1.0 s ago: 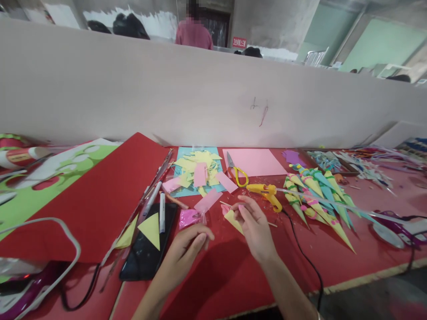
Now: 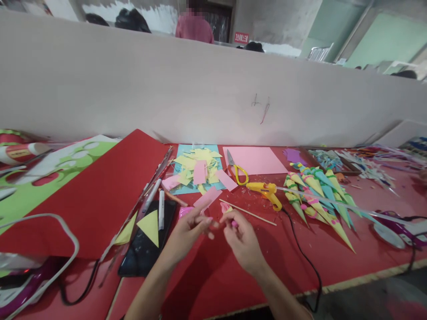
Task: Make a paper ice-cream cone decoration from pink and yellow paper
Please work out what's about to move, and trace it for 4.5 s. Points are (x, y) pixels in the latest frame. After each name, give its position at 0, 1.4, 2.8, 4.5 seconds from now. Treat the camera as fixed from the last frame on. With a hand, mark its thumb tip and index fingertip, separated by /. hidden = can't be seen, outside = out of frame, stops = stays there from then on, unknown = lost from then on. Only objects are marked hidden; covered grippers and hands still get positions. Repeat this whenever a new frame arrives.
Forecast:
plastic bag of pink clay: (186, 212) (201, 219) (210, 224) (191, 219)
small pink clay ball: (234, 224) (230, 226) hidden (225, 259)
left hand: (213, 219)/(214, 200) (212, 222)/(209, 217) (207, 228)/(216, 222) (197, 240)/(211, 212)
right hand: (225, 230)/(219, 228) (216, 226)/(213, 226) (211, 241)/(206, 236) (205, 277)/(213, 220)

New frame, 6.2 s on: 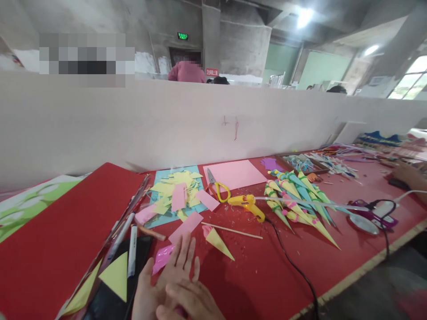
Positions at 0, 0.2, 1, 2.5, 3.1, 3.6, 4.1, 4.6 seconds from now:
yellow paper cone with pink swirl top: (217, 241) (217, 241) (214, 237) (214, 242) (204, 249) (194, 246) (193, 244) (197, 246)
small pink clay ball: (180, 310) outside (221, 252) (224, 222) (220, 222) hidden hidden hidden
left hand: (157, 249)/(183, 225) (160, 256)/(184, 236) (181, 258)/(189, 247) (209, 258)/(214, 242) (215, 253)/(214, 236) (206, 246)/(206, 233) stops

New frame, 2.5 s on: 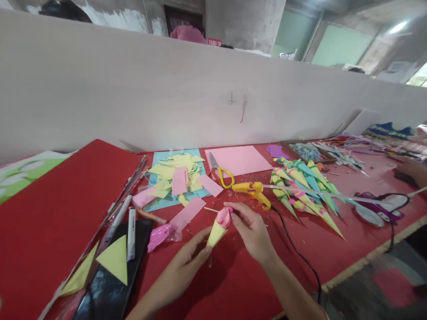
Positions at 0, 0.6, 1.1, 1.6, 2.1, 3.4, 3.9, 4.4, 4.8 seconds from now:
yellow paper cone with pink swirl top: (218, 229) (207, 236) (196, 232) (194, 231) (199, 233) (204, 242) stops
small pink clay ball: (230, 210) (225, 210) hidden hidden hidden (210, 231) (211, 223) stops
left hand: (212, 246)/(217, 228) (219, 240)/(218, 223) (210, 234)/(209, 220) (208, 232)/(208, 223) (210, 235)/(209, 221) (211, 247)/(219, 230) (214, 241)/(217, 232) (212, 242)/(214, 235) (216, 244)/(216, 226)
right hand: (231, 213)/(224, 206) (226, 215)/(222, 207) (230, 238)/(218, 228) (233, 259)/(230, 228) (239, 251)/(232, 232) (219, 231)/(207, 226) (219, 236)/(210, 212) (216, 244)/(207, 216) (214, 249)/(210, 213)

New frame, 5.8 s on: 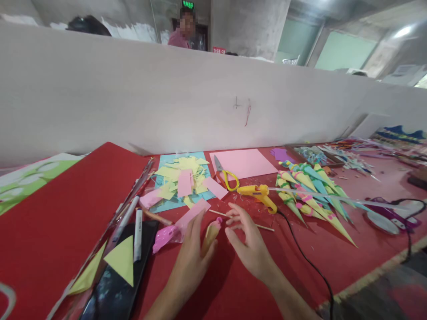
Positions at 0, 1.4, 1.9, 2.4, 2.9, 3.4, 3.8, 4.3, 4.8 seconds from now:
yellow paper cone with pink swirl top: (211, 236) (216, 251) stops
plastic bag of pink clay: (167, 236) (210, 246) (213, 256) (212, 253) (210, 250) (207, 249) (210, 252) (210, 253) (205, 252)
left hand: (213, 236)/(207, 211) (211, 253)/(217, 239) (211, 260)/(225, 233) (209, 257)/(223, 228) (208, 253)/(215, 228) (209, 253)/(214, 230) (208, 256)/(216, 230) (209, 256)/(218, 233) (204, 253)/(211, 230)
right hand: (229, 229)/(230, 207) (217, 244)/(206, 243) (214, 256)/(212, 257) (215, 250)/(210, 255) (224, 231)/(221, 233) (221, 237)/(221, 236) (221, 236)/(214, 237) (219, 242)/(217, 241) (221, 237)/(219, 241)

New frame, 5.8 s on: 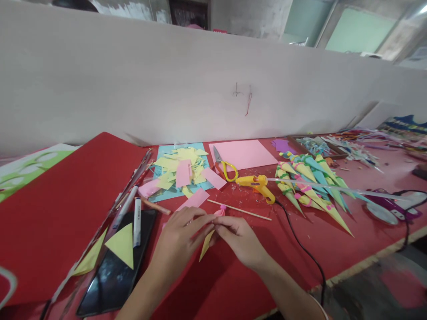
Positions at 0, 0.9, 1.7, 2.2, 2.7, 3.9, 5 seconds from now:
yellow paper cone with pink swirl top: (207, 240) (207, 240) (207, 240) (207, 240) (207, 240) (213, 232) (212, 225)
small pink clay ball: (223, 207) (223, 207) (223, 207) (223, 207) (223, 207) (223, 207) (219, 194)
left hand: (209, 224)/(217, 218) (203, 223)/(209, 224) (214, 223)/(216, 236) (212, 223)/(217, 238) (202, 220)/(209, 220) (214, 224)/(211, 233) (218, 221)/(218, 207)
right hand: (213, 225)/(200, 229) (212, 227)/(200, 225) (217, 224)/(211, 223) (221, 222)/(218, 225) (222, 218)/(219, 215) (225, 214)/(220, 211) (217, 212)/(211, 210)

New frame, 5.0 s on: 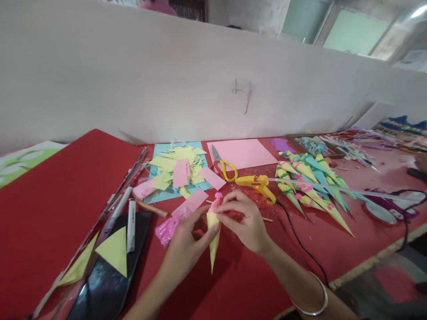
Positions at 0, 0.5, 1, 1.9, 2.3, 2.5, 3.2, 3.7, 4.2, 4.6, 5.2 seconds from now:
yellow paper cone with pink swirl top: (213, 229) (212, 229) (210, 221) (208, 221) (208, 221) (208, 221) (213, 221) (215, 232) (216, 224) (204, 211) (204, 211)
plastic bag of pink clay: (167, 231) (167, 231) (167, 231) (167, 231) (167, 231) (167, 231) (167, 231) (183, 226) (189, 226) (198, 235) (200, 236)
small pink clay ball: (219, 196) (217, 194) (217, 195) (218, 196) (217, 195) (217, 196) (219, 195) (215, 205) (217, 202) (208, 201) (193, 200)
left hand: (218, 224)/(218, 208) (217, 226)/(212, 205) (216, 225)/(214, 201) (212, 226)/(212, 197) (212, 227)/(212, 198) (213, 226)/(213, 197) (218, 229)/(214, 200) (189, 228)/(189, 216) (203, 229)/(195, 206) (213, 235)/(209, 204) (220, 248)/(208, 199)
right hand: (218, 215)/(212, 213) (221, 213)/(213, 210) (218, 216)/(213, 214) (218, 221)/(213, 220) (219, 220)/(214, 220) (217, 221)/(214, 220) (216, 222)/(222, 191) (215, 223)/(214, 204) (215, 218)/(215, 201) (209, 228)/(199, 226) (207, 229)/(202, 226)

